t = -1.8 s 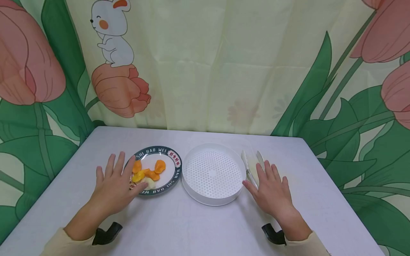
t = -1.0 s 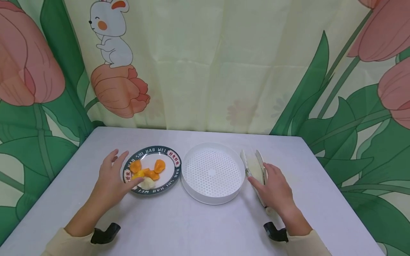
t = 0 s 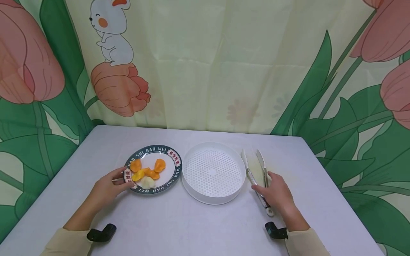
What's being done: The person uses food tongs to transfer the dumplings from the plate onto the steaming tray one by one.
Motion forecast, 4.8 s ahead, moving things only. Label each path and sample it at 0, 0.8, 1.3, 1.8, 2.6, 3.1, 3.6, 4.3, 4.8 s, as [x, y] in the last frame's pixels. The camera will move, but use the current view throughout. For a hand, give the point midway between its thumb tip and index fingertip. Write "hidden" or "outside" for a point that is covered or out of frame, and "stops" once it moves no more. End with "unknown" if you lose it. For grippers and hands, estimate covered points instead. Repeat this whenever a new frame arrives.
white and steel food tongs: [257, 176] [257, 176] [259, 171] [254, 158] [222, 159] [208, 161] [189, 164] [175, 168] [171, 168]
right hand: [263, 180] [262, 183] [270, 178] [263, 168] [236, 167] [222, 168] [207, 172] [190, 176] [185, 177]

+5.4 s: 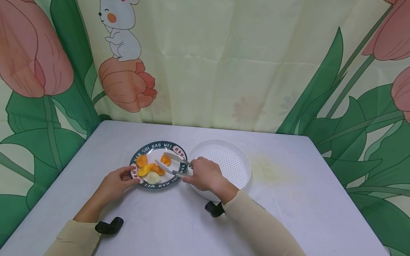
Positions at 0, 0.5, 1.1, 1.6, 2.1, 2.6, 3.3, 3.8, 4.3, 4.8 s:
white and steel food tongs: [177, 166] [179, 168] [180, 165] [193, 159] [219, 156] [221, 163] [215, 165] [195, 174] [180, 183] [175, 184]
orange dumpling: [166, 161] [166, 161] [163, 157] [171, 145] [198, 142] [199, 152] [202, 158] stops
right hand: [189, 176] [192, 177] [193, 175] [207, 168] [231, 167] [233, 171] [227, 173] [208, 182] [193, 191] [188, 196]

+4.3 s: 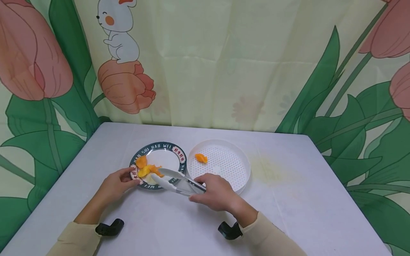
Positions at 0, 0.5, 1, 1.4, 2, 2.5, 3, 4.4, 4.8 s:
white and steel food tongs: [179, 183] [174, 185] [172, 184] [171, 184] [173, 180] [188, 166] [208, 158] [223, 157] [223, 158]
white dumpling: [151, 179] [151, 179] [153, 177] [153, 177] [149, 175] [164, 157] [185, 146] [204, 147] [204, 149]
right hand: [192, 191] [187, 196] [185, 196] [184, 195] [187, 190] [199, 176] [217, 168] [234, 166] [234, 168]

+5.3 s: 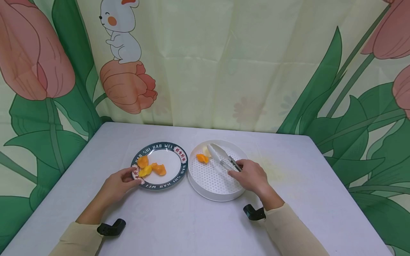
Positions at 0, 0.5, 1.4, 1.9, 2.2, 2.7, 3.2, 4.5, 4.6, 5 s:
white and steel food tongs: [225, 159] [210, 162] [180, 173] [177, 174] [175, 175] [175, 175] [181, 169] [220, 155] [222, 155] [228, 155]
orange dumpling: [160, 169] [160, 169] [160, 169] [160, 169] [160, 169] [159, 168] [159, 161] [200, 142] [202, 142] [209, 142]
right hand: [235, 168] [219, 172] [192, 184] [188, 184] [187, 182] [188, 182] [193, 179] [232, 164] [233, 165] [238, 164]

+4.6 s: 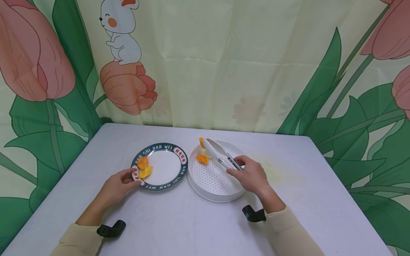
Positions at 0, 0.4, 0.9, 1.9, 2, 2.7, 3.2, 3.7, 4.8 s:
white and steel food tongs: [222, 156] [228, 155] [232, 158] [231, 156] [229, 156] [209, 163] [205, 166] [195, 172] [173, 184]
orange dumpling: [202, 142] [209, 143] [214, 146] [217, 153] stops
left hand: [139, 177] [139, 178] [140, 177] [140, 177] [140, 177] [140, 179] [142, 186] [138, 172] [138, 175]
right hand: [233, 165] [239, 165] [244, 167] [241, 166] [239, 166] [219, 174] [216, 177] [207, 182] [186, 195]

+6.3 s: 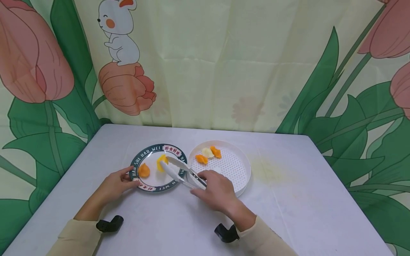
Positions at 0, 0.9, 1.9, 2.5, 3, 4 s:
white and steel food tongs: [184, 174] [216, 167] [216, 174] [215, 174] [214, 169] [177, 173]
yellow dumpling: [162, 163] [195, 155] [194, 166] stops
right hand: [196, 185] [228, 180] [227, 184] [226, 183] [225, 179] [190, 183]

